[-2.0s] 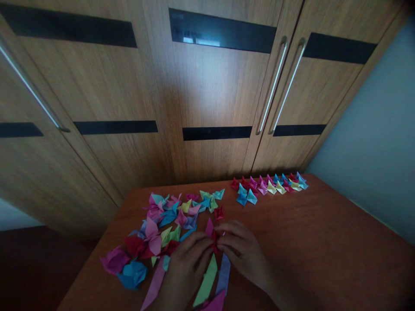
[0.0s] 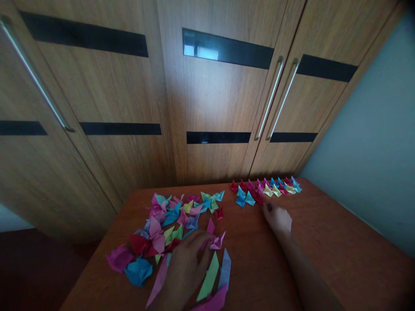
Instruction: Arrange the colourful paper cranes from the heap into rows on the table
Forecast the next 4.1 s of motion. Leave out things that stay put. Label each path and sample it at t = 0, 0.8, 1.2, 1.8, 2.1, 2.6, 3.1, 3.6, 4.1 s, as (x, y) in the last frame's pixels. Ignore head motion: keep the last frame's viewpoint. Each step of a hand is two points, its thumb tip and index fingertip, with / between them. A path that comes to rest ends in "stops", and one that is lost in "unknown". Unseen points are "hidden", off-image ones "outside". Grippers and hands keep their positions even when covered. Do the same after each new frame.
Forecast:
lavender paper crane: (193, 223) (193, 223) (193, 223) (198, 219) (220, 218) (227, 224) (266, 194) (268, 199) (268, 199)
left hand: (207, 245)/(215, 242) (137, 240)/(138, 232) (183, 233)/(188, 225) (191, 219)/(196, 218) (211, 218)/(217, 215) (219, 225)/(223, 219) (217, 231)/(222, 230) (214, 244)/(224, 243) (217, 245)/(225, 246)
right hand: (265, 206)/(266, 208) (240, 220)/(239, 223) (238, 223)/(239, 228) (239, 224)/(239, 230) (239, 220)/(236, 225) (238, 224)/(234, 227) (273, 200)/(271, 200) (274, 203)/(275, 204) (273, 203)/(275, 204)

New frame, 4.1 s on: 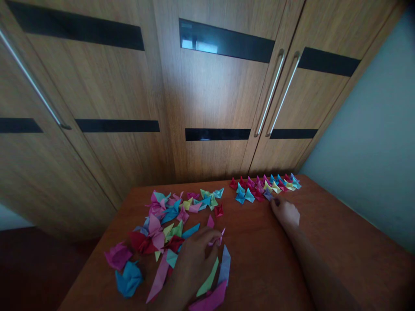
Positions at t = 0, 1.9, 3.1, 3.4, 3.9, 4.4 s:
red paper crane: (175, 243) (175, 243) (180, 240) (181, 240) (199, 237) (220, 233)
right hand: (272, 200)/(274, 201) (247, 213)/(245, 218) (236, 225)/(233, 231) (235, 226)/(233, 232) (232, 234)/(226, 231) (232, 234)/(228, 236)

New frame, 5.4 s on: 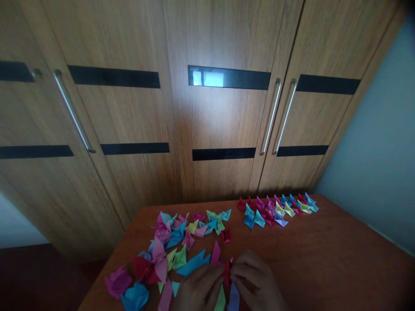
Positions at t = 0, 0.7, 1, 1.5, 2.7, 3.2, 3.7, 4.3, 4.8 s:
red paper crane: (227, 273) (225, 269) (226, 270) (228, 273) (237, 247) (298, 220) (292, 219) stops
left hand: (221, 281)/(229, 276) (218, 277)/(224, 271) (218, 279)/(226, 274) (221, 285)/(229, 278) (217, 271)/(221, 266) (224, 282)/(228, 277) (213, 274)/(220, 268) (186, 256)/(191, 244) (192, 244)/(194, 244)
right hand: (234, 277)/(229, 282) (237, 269)/(233, 275) (237, 271)/(230, 270) (239, 270)/(231, 272) (250, 252)/(246, 251) (306, 225)/(307, 226) (298, 224)/(302, 228) (245, 245)/(245, 254) (246, 244)/(246, 254)

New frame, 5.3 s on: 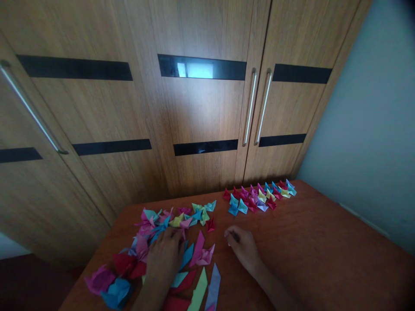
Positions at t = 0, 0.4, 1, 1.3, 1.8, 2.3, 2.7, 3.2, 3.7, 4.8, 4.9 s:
light pink paper crane: (184, 234) (181, 230) (207, 253) (210, 246) (209, 250) (209, 253) (209, 250) (207, 249) (282, 196) (279, 203) (279, 203)
left hand: (181, 240)/(183, 242) (180, 238)/(184, 237) (207, 259)/(210, 246) (202, 251)/(203, 242) (202, 257)/(209, 251) (205, 260)/(213, 256) (201, 254)/(207, 251) (199, 249)/(202, 246) (197, 252)/(201, 247) (186, 246)/(191, 240) (174, 240)/(179, 233)
right hand: (227, 232)/(227, 242) (226, 233)/(226, 242) (215, 250)/(212, 257) (220, 242)/(216, 245) (216, 255)/(210, 247) (214, 256)/(210, 260) (221, 249)/(216, 247) (219, 250)/(217, 254) (290, 207)/(291, 207) (293, 208)/(295, 207) (294, 208)/(295, 206)

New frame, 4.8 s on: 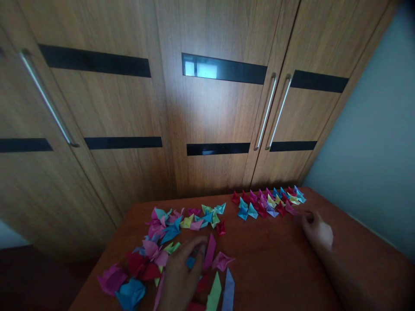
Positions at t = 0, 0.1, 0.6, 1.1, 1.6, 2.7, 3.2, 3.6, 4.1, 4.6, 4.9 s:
pink paper crane: (222, 261) (222, 261) (222, 261) (223, 265) (210, 245) (220, 255) (222, 256) (219, 251) (221, 250) (296, 200) (304, 209)
left hand: (203, 248)/(206, 242) (191, 241)/(195, 234) (198, 256)/(206, 251) (210, 264)/(215, 268) (203, 247)/(203, 252) (212, 262)/(221, 257) (214, 262)/(223, 257) (211, 255)/(217, 249) (211, 252)/(214, 246) (212, 260)/(219, 252) (211, 260)/(219, 252)
right hand: (303, 216)/(305, 214) (305, 215)/(306, 213) (233, 235)/(231, 239) (238, 234)/(235, 237) (230, 245)/(226, 250) (226, 256)/(223, 262) (226, 259)/(223, 262) (229, 252)/(225, 258) (229, 252)/(227, 256) (302, 206)/(301, 208) (308, 215)/(311, 217)

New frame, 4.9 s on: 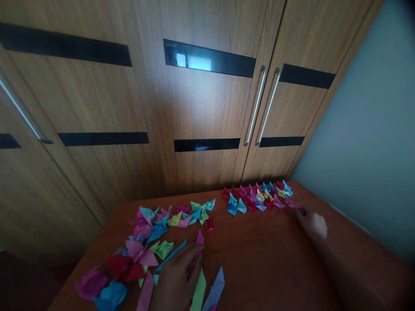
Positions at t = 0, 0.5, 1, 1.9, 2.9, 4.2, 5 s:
dark red paper crane: (209, 225) (209, 225) (209, 225) (209, 225) (213, 228) (199, 254) (201, 260)
left hand: (197, 257)/(205, 250) (197, 257)/(205, 249) (197, 257)/(204, 249) (195, 256)/(203, 249) (208, 229)/(207, 227) (192, 259)/(198, 249) (195, 262)/(204, 257)
right hand: (294, 208)/(297, 209) (290, 207)/(293, 208) (289, 207)/(292, 208) (298, 208)/(299, 206) (227, 229)/(222, 230) (208, 255)/(203, 256) (208, 261)/(203, 263)

